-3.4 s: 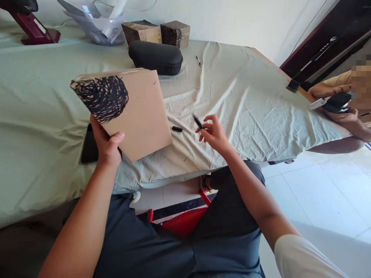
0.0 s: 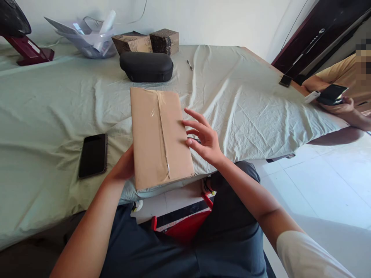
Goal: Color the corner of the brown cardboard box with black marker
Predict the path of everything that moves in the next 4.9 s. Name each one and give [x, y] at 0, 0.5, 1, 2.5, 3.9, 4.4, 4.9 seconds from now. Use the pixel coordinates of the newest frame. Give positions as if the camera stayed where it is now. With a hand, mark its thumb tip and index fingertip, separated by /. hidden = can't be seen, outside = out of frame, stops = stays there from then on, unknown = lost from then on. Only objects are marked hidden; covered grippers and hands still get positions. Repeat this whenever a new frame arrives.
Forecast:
brown cardboard box with blackened corner: [161, 137] [163, 124] [162, 123] [156, 118] [143, 119] stops
right hand: [184, 140]/[176, 125] [192, 120]/[177, 131] [180, 155]/[188, 109] [173, 155]/[186, 114] [162, 153]/[172, 114] [162, 153]/[172, 114] [164, 151]/[173, 113]

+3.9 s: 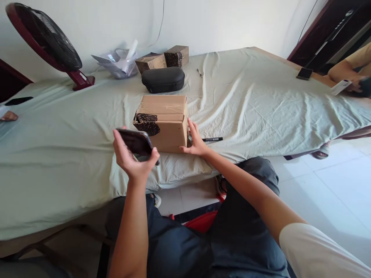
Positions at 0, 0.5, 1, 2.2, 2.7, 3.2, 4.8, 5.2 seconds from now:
brown cardboard box with blackened corner: [162, 123] [161, 123] [164, 121] [174, 139] [169, 136] [172, 131] [172, 133] [167, 130]
right hand: [178, 151]/[185, 117] [178, 151]/[185, 117] [180, 149]/[187, 116] [195, 131]/[182, 138] unknown

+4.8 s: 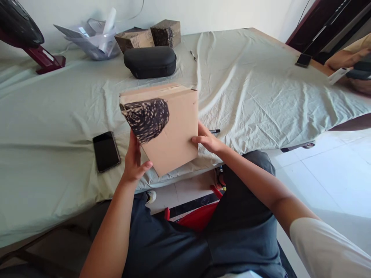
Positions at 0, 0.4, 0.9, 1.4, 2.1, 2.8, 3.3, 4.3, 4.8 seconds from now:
brown cardboard box with blackened corner: [162, 127] [157, 123] [140, 119] [143, 119] [162, 122] [165, 121] [165, 118] [141, 113] [131, 110]
black marker pen: [213, 131] [203, 131] [204, 124] [209, 127] [223, 107] [179, 140] [169, 146] [210, 132] [199, 129]
black marker cap: hidden [196, 131] [193, 120] [191, 122] [195, 125] [195, 125] [195, 125] [195, 125] [190, 123]
left hand: [151, 169]/[138, 128] [150, 153]/[137, 124] [139, 148]/[123, 122] [141, 147]/[122, 121] [158, 151]/[137, 123] [161, 152]/[141, 123] [163, 150]/[139, 122] unknown
right hand: [190, 139]/[178, 117] [193, 132]/[190, 124] [195, 124]/[192, 123] [204, 129]/[195, 111] [206, 95]/[191, 98] [167, 134]/[159, 134] [161, 144]/[154, 143] [212, 135]/[205, 129] [194, 129]/[194, 124]

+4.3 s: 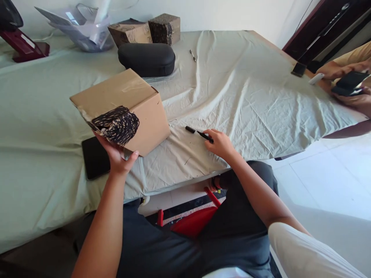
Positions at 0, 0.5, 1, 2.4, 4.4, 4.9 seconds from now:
brown cardboard box with blackened corner: [135, 117] [125, 113] [125, 113] [136, 115] [145, 126] [149, 125]
black marker pen: [206, 137] [196, 134] [192, 132] [191, 131] [202, 144] [202, 144]
black marker cap: [190, 130] [187, 128] [183, 128] [181, 127] [193, 144] [193, 144]
right hand: [208, 142]/[202, 134] [191, 134]/[190, 129] [186, 130]/[187, 129] [188, 130]/[188, 125] [165, 151]/[170, 117] [164, 150]/[170, 117]

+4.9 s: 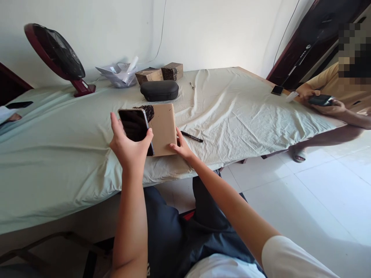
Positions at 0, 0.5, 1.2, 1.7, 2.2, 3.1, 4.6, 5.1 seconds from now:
brown cardboard box with blackened corner: [158, 130] [156, 130] [158, 131] [159, 141] [158, 141] [170, 141] [165, 134] [173, 136]
black smartphone: hidden [122, 138] [121, 157] stops
right hand: [168, 145]/[174, 125] [168, 145]/[173, 125] [179, 137]/[171, 128] [178, 139]/[175, 139] [183, 140]/[182, 138] [188, 131]/[183, 138] [185, 141]/[180, 134] unknown

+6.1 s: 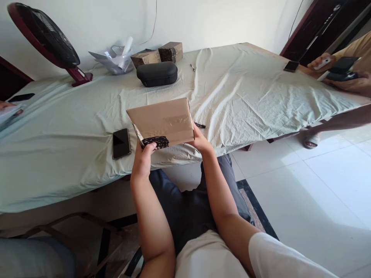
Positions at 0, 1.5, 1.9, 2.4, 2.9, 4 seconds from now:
black marker pen: [200, 125] hidden hidden [193, 120] [193, 121] [177, 116]
left hand: [154, 142]/[152, 132] [167, 148]/[151, 126] [162, 141]/[143, 123] [151, 134]/[143, 122] [151, 131]/[148, 124] [152, 127]/[145, 121]
right hand: [176, 138]/[176, 110] [192, 133]/[184, 113] [191, 119]/[187, 113] [189, 118]/[187, 119] [190, 122]/[184, 111] [162, 108]/[157, 108]

